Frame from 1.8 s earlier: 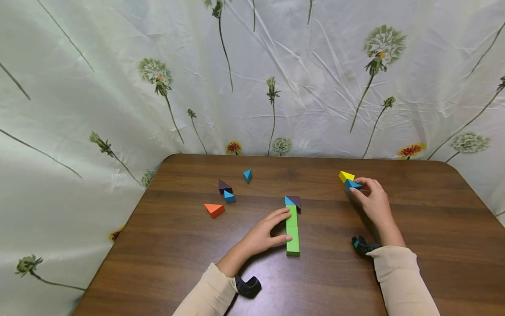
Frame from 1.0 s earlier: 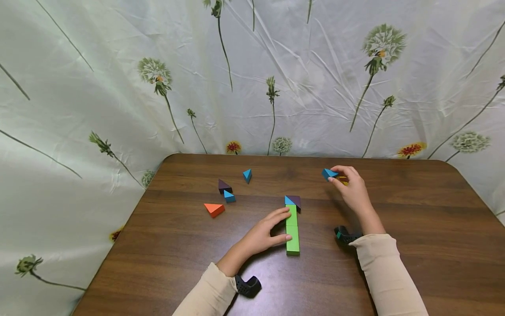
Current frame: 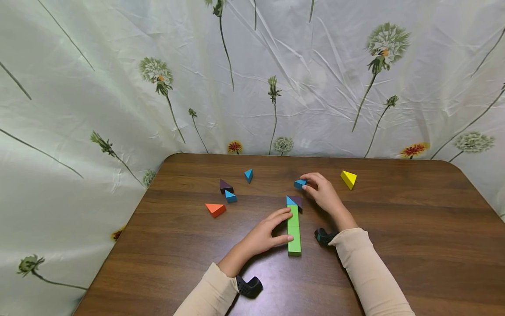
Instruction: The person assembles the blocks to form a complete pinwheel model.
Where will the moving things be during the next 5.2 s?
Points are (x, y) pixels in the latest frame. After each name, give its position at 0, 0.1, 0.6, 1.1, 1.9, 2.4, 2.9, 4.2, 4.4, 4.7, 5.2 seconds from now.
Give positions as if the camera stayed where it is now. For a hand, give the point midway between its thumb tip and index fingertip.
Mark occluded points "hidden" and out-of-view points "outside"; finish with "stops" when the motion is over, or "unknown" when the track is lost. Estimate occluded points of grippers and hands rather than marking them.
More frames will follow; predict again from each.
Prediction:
small blue triangular block: (300, 183) (297, 185) (294, 189) stops
right hand: (300, 182) (298, 183) (295, 187) (295, 184) (294, 188) (293, 190) (293, 190) (312, 170) (323, 167) (339, 167) (349, 173)

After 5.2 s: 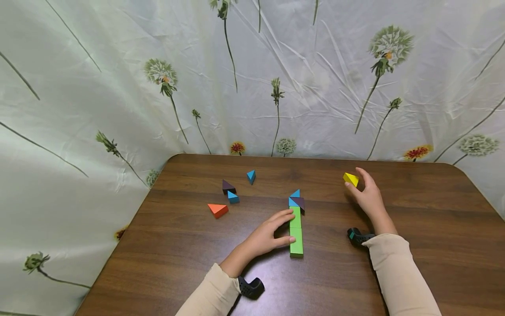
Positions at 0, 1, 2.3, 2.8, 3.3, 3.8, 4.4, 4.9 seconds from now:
yellow triangular block: (351, 179) (344, 181) (340, 179) (330, 174) (316, 174) (303, 176) (299, 181) (299, 182)
right hand: (352, 174) (348, 180) (340, 176) (331, 172) (316, 173) (302, 175) (298, 179) (299, 181)

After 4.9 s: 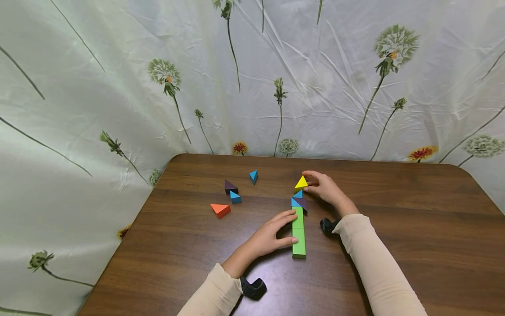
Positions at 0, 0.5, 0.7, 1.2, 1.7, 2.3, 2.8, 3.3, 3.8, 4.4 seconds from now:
right hand: (302, 181) (302, 179) (301, 179) (298, 180) (295, 182) (294, 184) (293, 184) (300, 178) (303, 194) (297, 222)

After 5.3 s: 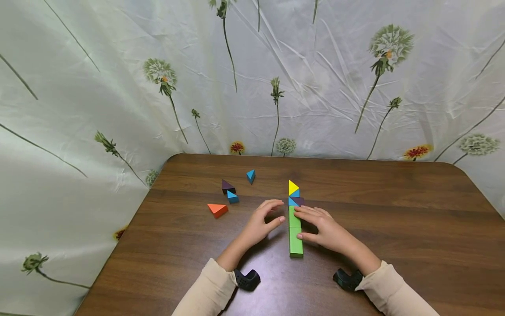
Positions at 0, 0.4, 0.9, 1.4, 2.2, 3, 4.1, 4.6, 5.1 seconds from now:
small blue triangular block: (251, 176) (251, 176) (251, 176) (250, 175) (258, 175) (281, 183) (284, 189) stops
left hand: (283, 211) (261, 194) (251, 184) (248, 176) (257, 177) (280, 186) (281, 191) stops

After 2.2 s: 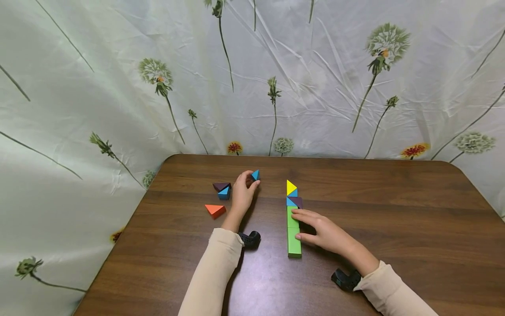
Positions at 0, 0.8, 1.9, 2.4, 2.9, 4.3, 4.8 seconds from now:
small blue triangular block: (256, 175) (279, 183) (282, 189) stops
left hand: (254, 177) (278, 186) (279, 191) (281, 192) (279, 192) (223, 198) (211, 208)

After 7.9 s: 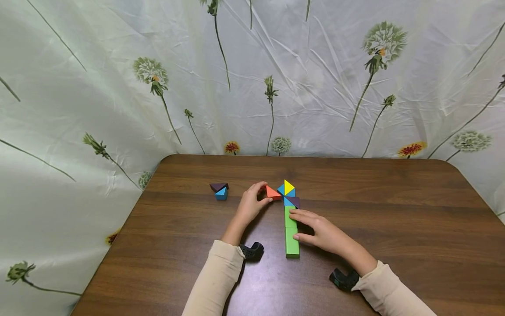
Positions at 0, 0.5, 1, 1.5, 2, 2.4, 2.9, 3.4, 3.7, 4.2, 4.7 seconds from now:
small blue triangular block: (222, 194) (222, 194) (222, 194) (222, 194) (222, 194) (222, 194) (221, 192) (222, 192) (227, 190) (242, 191) (256, 194)
left hand: (268, 192) (270, 190) (272, 191) (261, 188) (239, 185) (223, 188) (220, 193) (220, 194) (224, 192) (237, 191) (251, 196)

